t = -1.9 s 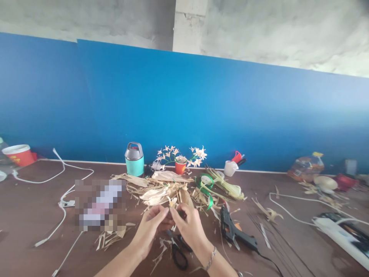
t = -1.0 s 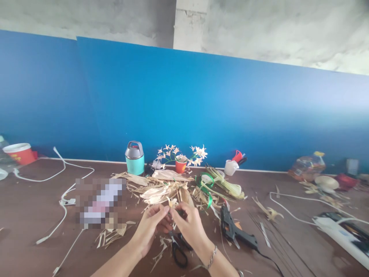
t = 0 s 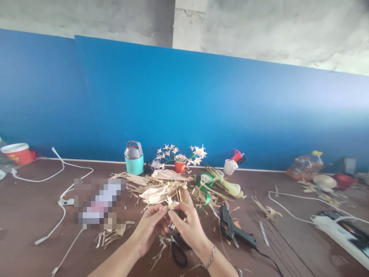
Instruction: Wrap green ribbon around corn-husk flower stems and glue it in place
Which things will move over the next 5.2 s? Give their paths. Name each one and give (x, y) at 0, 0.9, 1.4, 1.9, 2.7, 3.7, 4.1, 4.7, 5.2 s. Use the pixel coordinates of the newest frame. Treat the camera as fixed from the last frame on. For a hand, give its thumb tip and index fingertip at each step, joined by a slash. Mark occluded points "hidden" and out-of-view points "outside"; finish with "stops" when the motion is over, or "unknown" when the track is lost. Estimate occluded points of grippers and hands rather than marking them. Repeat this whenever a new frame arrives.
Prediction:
corn-husk flower: (171, 204) (172, 205) (176, 201) (175, 201) (169, 204) (163, 202) stops
green ribbon: (207, 199) (203, 200) (206, 200) (206, 200) (206, 201) (182, 205) (183, 200) stops
left hand: (168, 207)/(165, 218) (170, 209)/(169, 220) (172, 212)/(170, 206) (174, 215)/(174, 208) (169, 208)/(165, 216) (164, 204)/(163, 212) (168, 207)/(163, 215) (168, 208)/(162, 216) (169, 210)/(161, 217)
right hand: (170, 211)/(171, 218) (171, 213)/(174, 215) (174, 206)/(177, 209) (173, 207)/(176, 210) (169, 211)/(171, 214) (162, 215)/(163, 221) (163, 212)/(168, 223) (164, 213)/(168, 222) (173, 207)/(178, 214)

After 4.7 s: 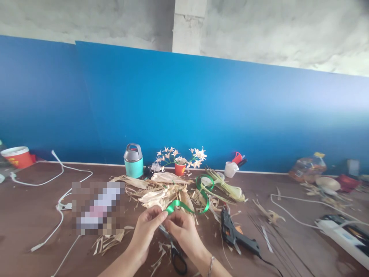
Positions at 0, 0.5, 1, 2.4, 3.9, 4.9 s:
green ribbon: (182, 205) (181, 203) (182, 204) (184, 208) (185, 215) (186, 213)
right hand: (164, 218)/(168, 227) (172, 211)/(178, 218) (172, 211)/(178, 218) (163, 230)/(165, 232) (174, 213)/(174, 215) (161, 219)/(160, 229)

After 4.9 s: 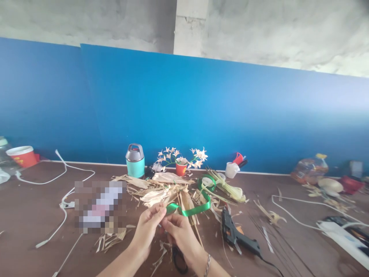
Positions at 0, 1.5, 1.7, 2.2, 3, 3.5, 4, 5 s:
corn-husk flower: (164, 205) (165, 206) (168, 207) (167, 208) (166, 208) (169, 208) (170, 209) (174, 208)
green ribbon: (187, 212) (175, 210) (197, 212) (202, 212) (204, 212) (204, 212) (204, 210) (204, 209)
left hand: (167, 208)/(166, 217) (170, 211)/(165, 218) (173, 215)/(167, 222) (171, 214)/(166, 221) (172, 213)/(168, 222) (172, 213)/(169, 224) (172, 216)/(170, 219) (177, 222)/(173, 220)
right hand: (162, 218)/(161, 228) (180, 208)/(176, 211) (175, 212)/(171, 214) (174, 214)/(172, 217) (174, 216)/(173, 216) (172, 215)/(172, 213) (172, 215)/(172, 218) (173, 213)/(176, 216)

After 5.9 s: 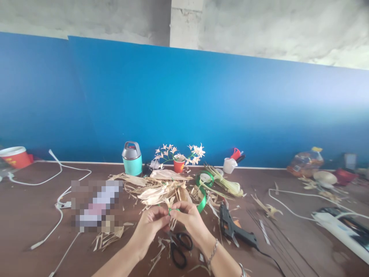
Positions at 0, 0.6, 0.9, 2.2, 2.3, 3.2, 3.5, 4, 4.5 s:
left hand: (173, 215)/(171, 219) (173, 218)/(170, 219) (173, 216)/(171, 218) (170, 208)/(166, 218) (169, 207)/(166, 216) (169, 208)/(163, 220) (168, 206)/(164, 217) (170, 209)/(165, 216) (171, 212)/(163, 217)
right hand: (170, 212)/(172, 213) (171, 213)/(174, 214) (171, 210)/(173, 213) (171, 214)/(173, 217) (172, 212)/(173, 217) (175, 213)/(173, 199) (172, 209)/(173, 204) (172, 211)/(174, 215) (172, 212)/(173, 216)

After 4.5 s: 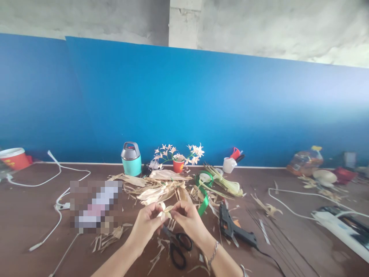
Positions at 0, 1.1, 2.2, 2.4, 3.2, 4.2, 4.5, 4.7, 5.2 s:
corn-husk flower: (165, 210) (165, 205) (159, 201) (161, 203) (162, 204) (165, 205) (167, 205) (168, 205) (173, 205)
left hand: (170, 212)/(163, 217) (170, 208)/(165, 218) (163, 203)/(158, 215) (165, 207)/(164, 215) (166, 207)/(165, 216) (170, 208)/(165, 217) (171, 211)/(172, 216) (170, 210)/(173, 211) (172, 214)/(171, 213)
right hand: (171, 212)/(173, 216) (171, 215)/(168, 214) (172, 213)/(171, 217) (164, 221)/(166, 225) (169, 217)/(168, 225) (173, 213)/(171, 212) (169, 214)/(168, 215) (167, 214)/(168, 219) (170, 209)/(173, 214)

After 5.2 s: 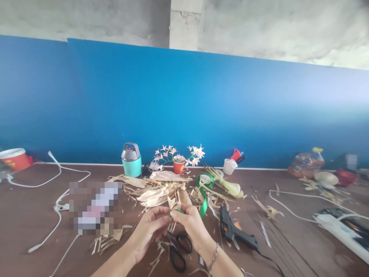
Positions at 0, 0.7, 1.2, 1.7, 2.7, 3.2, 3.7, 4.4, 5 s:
corn-husk flower: (173, 207) (175, 204) (175, 206) (177, 208) (174, 207) (165, 211) (166, 213) (168, 210) (166, 208)
left hand: (172, 216)/(171, 215) (171, 215)/(169, 218) (172, 215)/(169, 221) (172, 217)/(169, 220) (172, 221)/(168, 227) (173, 216)/(165, 222) (172, 221)/(164, 229) (170, 218)/(164, 225) (170, 213)/(164, 223)
right hand: (170, 211)/(173, 216) (171, 212)/(174, 215) (171, 213)/(174, 215) (170, 214)/(172, 216) (172, 218)/(175, 218) (167, 223)/(170, 225) (167, 228)/(170, 229) (167, 222)/(169, 224) (168, 218)/(171, 222)

